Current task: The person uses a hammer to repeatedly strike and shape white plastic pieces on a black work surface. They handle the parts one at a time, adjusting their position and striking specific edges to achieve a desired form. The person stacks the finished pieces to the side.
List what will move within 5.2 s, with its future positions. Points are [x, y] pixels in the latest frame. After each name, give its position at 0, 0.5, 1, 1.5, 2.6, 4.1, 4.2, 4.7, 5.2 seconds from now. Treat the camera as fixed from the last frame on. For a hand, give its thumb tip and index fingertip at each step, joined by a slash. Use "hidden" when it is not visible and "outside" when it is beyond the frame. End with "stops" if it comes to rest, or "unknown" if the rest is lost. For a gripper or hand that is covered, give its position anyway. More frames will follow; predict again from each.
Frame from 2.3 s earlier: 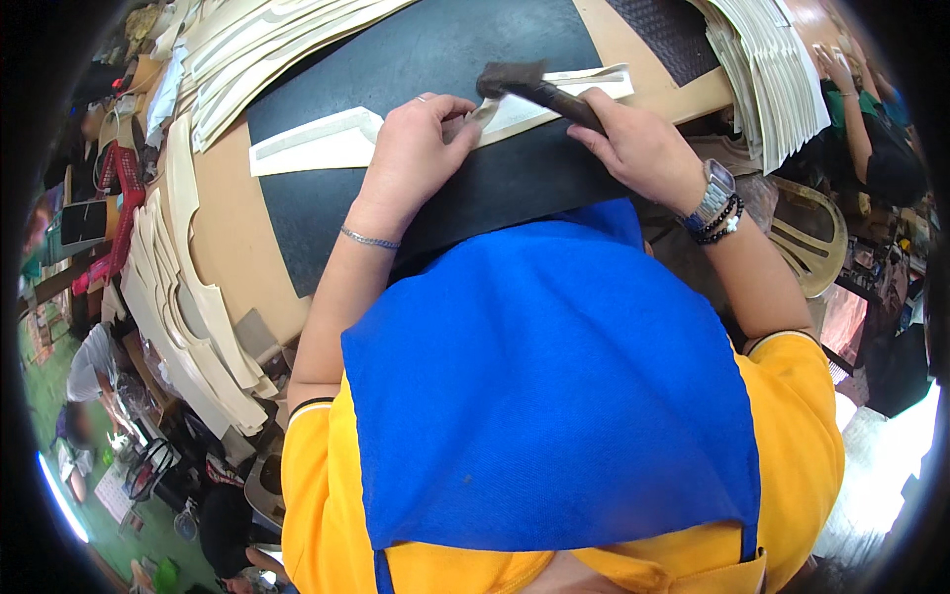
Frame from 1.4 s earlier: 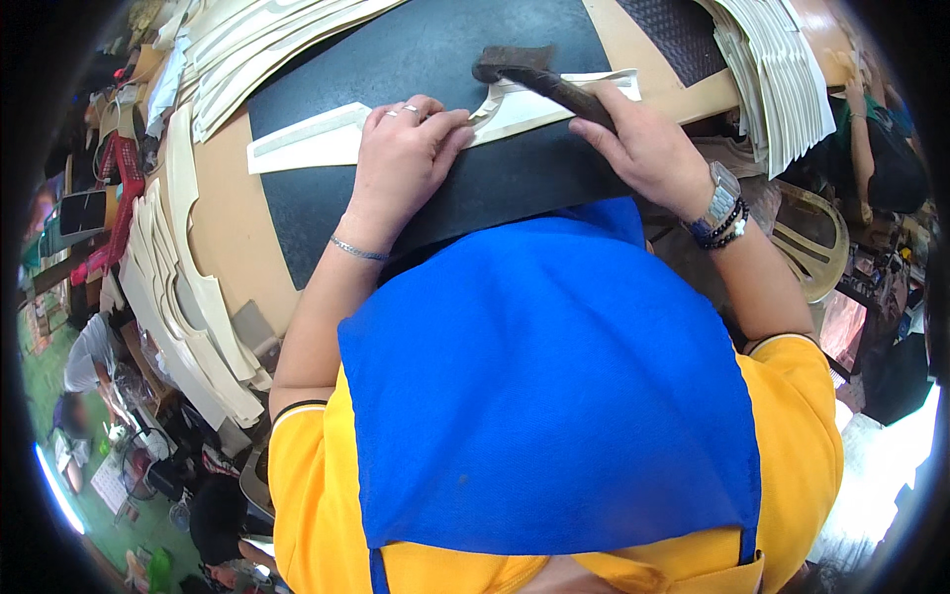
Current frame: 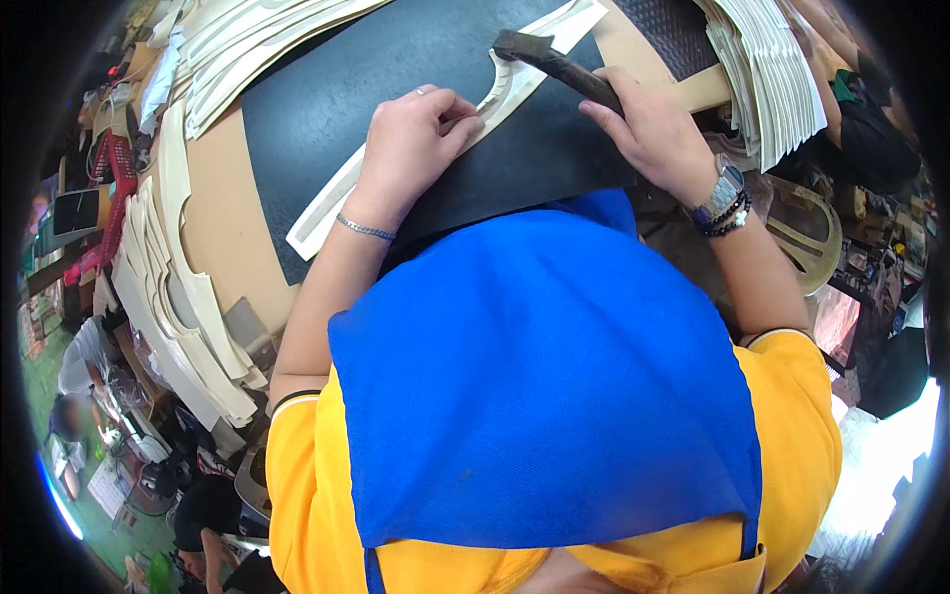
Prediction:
hammer with dark wooden handle: [567, 71] [555, 83] [575, 76] [570, 74] [546, 110] [529, 116] [529, 116] [498, 114] [515, 98]
long white notched piece: [475, 126] [472, 132] [499, 103] [501, 95] [512, 91] [510, 98] [510, 98] [506, 95] [505, 78]
left hand: [476, 120]/[472, 117] [460, 144]/[454, 131] [489, 105]/[476, 95] [484, 118]/[476, 106] [451, 121]/[457, 108] [434, 136]/[443, 126] [432, 142]/[441, 128] [428, 169]/[424, 147] [421, 133]/[408, 108]
right hand: [585, 104]/[603, 86] [572, 118]/[592, 99] [597, 118]/[612, 105] [582, 110]/[600, 93] [574, 148]/[597, 133] [556, 154]/[573, 132] [559, 153]/[575, 132] [527, 146]/[539, 122] [542, 139]/[562, 125]

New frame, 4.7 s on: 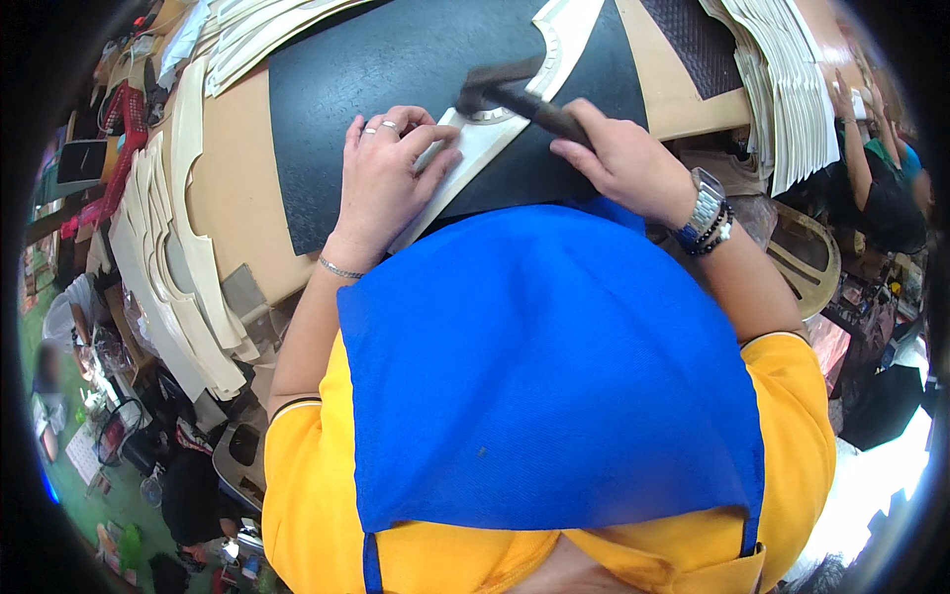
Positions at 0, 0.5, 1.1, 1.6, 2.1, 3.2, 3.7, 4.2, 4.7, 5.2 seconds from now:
hammer with dark wooden handle: [531, 108] [548, 96] [537, 57] [512, 82] [471, 115] [636, 51] outside [571, 1] [596, 26] [634, 40]
long white notched piece: [540, 92] [536, 68] [535, 81] [500, 78] [495, 77] [499, 38] outside [445, 10] hidden [166, 179]
left hand: [455, 155]/[452, 132] [451, 117]/[441, 91] [431, 126]/[449, 95] [418, 137]/[422, 117] [397, 172]/[401, 148] [421, 110]/[412, 80] [437, 89]/[431, 55] [458, 93]/[461, 70] [311, 71]/[281, 28] [212, 152]/[193, 139]
right hand: [557, 143]/[570, 122] [571, 139]/[590, 128] [545, 100]/[557, 82] [525, 126]/[532, 103] [503, 144]/[514, 120] [606, 96]/[600, 93] [506, 78]/[535, 33] [502, 84]/[526, 36] [563, 94]/[568, 74] [604, 89]/[600, 84]

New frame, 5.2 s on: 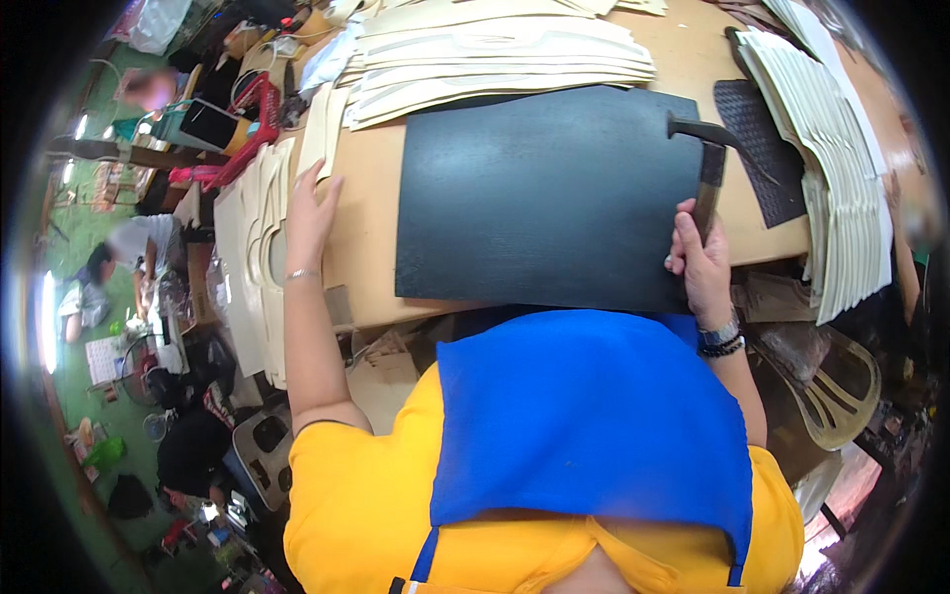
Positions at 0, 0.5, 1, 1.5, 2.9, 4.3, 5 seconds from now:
hammer with dark wooden handle: [711, 169] [714, 174] [728, 176] [707, 185] [678, 172] [652, 192] [652, 191]
long white notched piece: [301, 190] [311, 209] stops
long white notched piece: hidden [492, 67] [549, 214] [567, 216] [559, 225] [549, 213] [549, 217]
left hand: [337, 177]/[322, 158] [508, 61]/[507, 50] [558, 220]/[556, 208] [637, 166]/[625, 141] [602, 181]/[599, 173] [576, 201]/[554, 183] [583, 200]/[581, 185]
right hand: [680, 214]/[678, 208] [677, 212]/[680, 207] [714, 211]/[691, 211] [701, 222]/[721, 229] [678, 212]/[692, 199] [657, 229]/[678, 226] [658, 229]/[678, 227]

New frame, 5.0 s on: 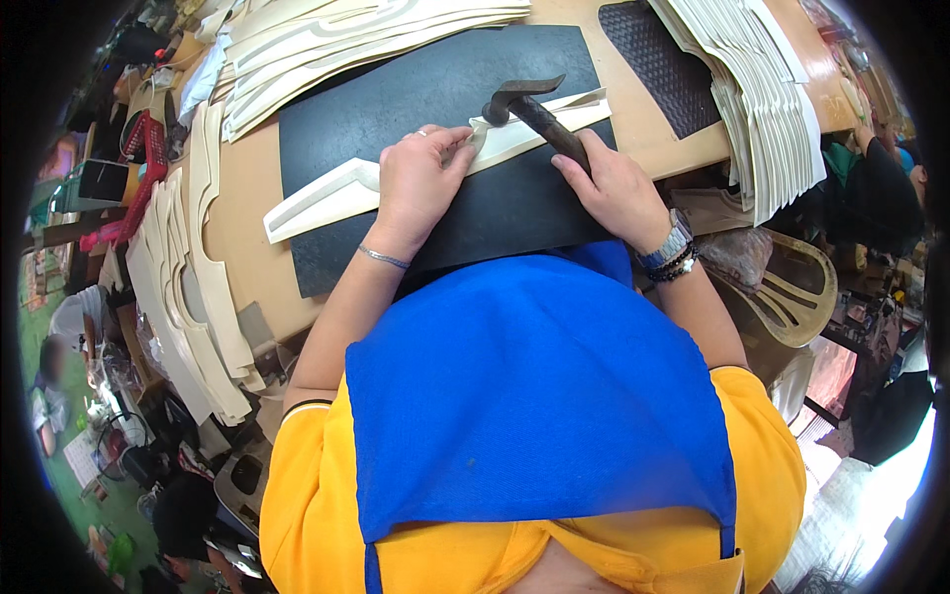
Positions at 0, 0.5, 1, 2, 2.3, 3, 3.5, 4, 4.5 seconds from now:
hammer with dark wooden handle: [545, 123] [529, 118] [532, 122] [533, 126] [528, 127] [554, 117] [549, 141] [544, 159] [566, 141]
long white notched piece: [439, 174] [438, 169] [435, 171] [437, 173] [437, 177] [453, 180] [464, 178] [475, 173] [499, 157]
left hand: [471, 148]/[467, 134] [471, 149]/[476, 140] [471, 154]/[463, 148] [469, 161]/[462, 158] [470, 162]/[463, 155] [486, 163]/[475, 159] [489, 168]/[483, 157] [467, 181]/[470, 167] [497, 161]/[487, 150]
right hand: [558, 160]/[580, 154] [544, 148]/[563, 131] [547, 156]/[565, 138] [558, 163]/[575, 143] [554, 161]/[571, 139] [578, 152]/[596, 134] [574, 179]/[584, 155] [568, 188]/[580, 165] [579, 174]/[593, 158]

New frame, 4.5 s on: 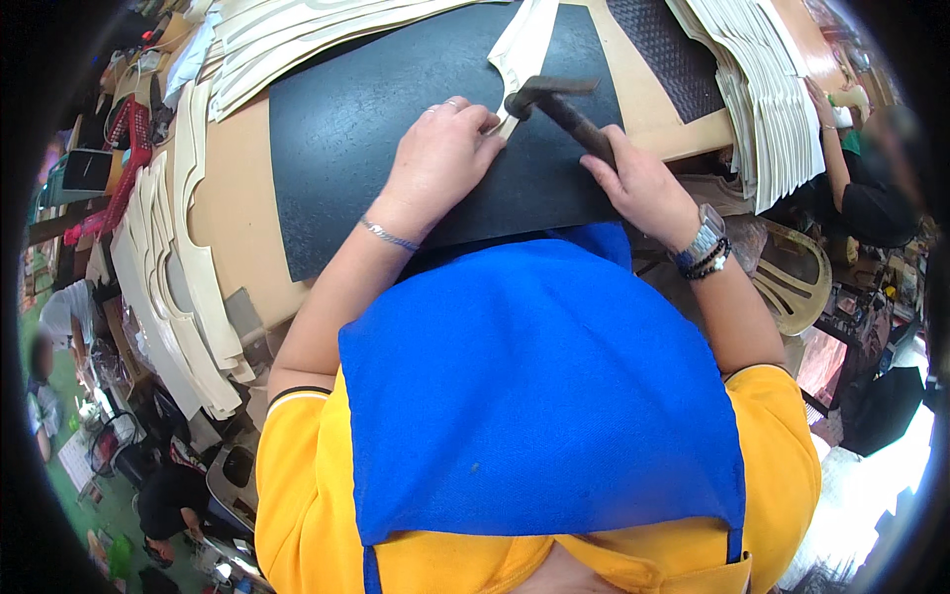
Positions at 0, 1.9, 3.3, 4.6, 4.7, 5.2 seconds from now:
hammer with dark wooden handle: [570, 119] [543, 151] [540, 150] [511, 133] [512, 124] [508, 117]
long white notched piece: [500, 134] [506, 136] [499, 152] [488, 120] [480, 109] [484, 102]
left hand: [498, 138]/[487, 126] [466, 169]/[462, 158] [447, 182]/[448, 176] [442, 177]/[419, 152] [437, 164]/[406, 132] [428, 159]/[425, 131]
right hand: [584, 153]/[597, 137] [568, 189]/[587, 172] [559, 193]/[571, 165] [535, 173]/[548, 151] [544, 164]/[557, 142] [535, 150]/[546, 128]

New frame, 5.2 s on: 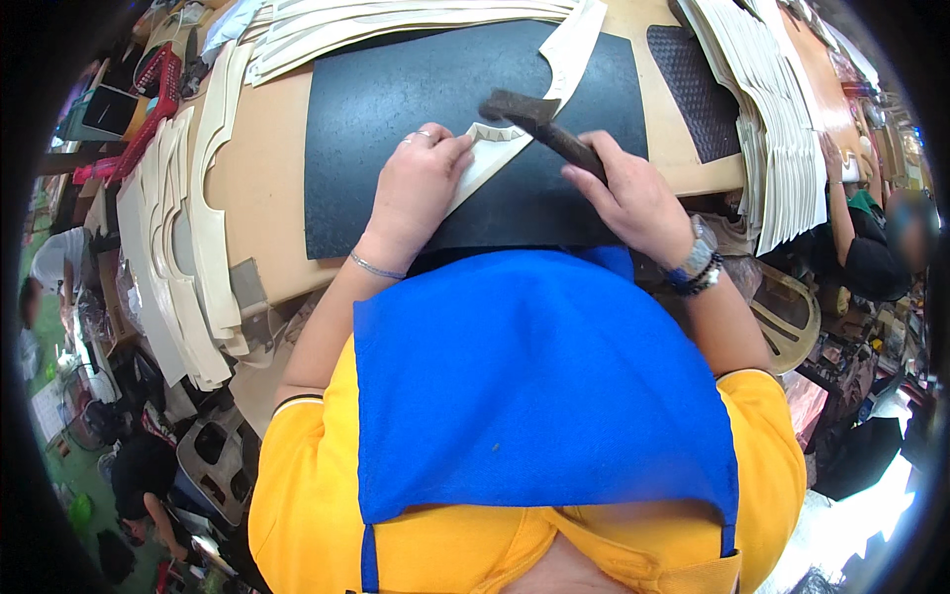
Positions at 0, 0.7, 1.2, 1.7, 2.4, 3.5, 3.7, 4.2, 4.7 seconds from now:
hammer with dark wooden handle: [549, 134] [518, 140] [498, 160] [548, 144] [620, 112] [665, 118] [632, 134] [637, 131] [629, 103]
long white notched piece: [545, 116] [542, 123] [540, 127] [489, 151] [193, 170] [200, 164] stops
left hand: [464, 159]/[466, 132] [424, 198]/[438, 175] [413, 219]/[409, 206] [345, 201]/[338, 188] [195, 192]/[180, 194] [501, 162]/[487, 149] [544, 115]/[531, 90] [574, 94]/[570, 82] [562, 101]/[559, 96]
right hand: [570, 169]/[582, 150] [538, 179]/[551, 156] [515, 201]/[527, 171] [567, 183]/[575, 165] [620, 148]/[600, 152] [647, 156]/[643, 151] [633, 168]/[652, 166] [636, 168]/[652, 167] [634, 137]/[654, 129]

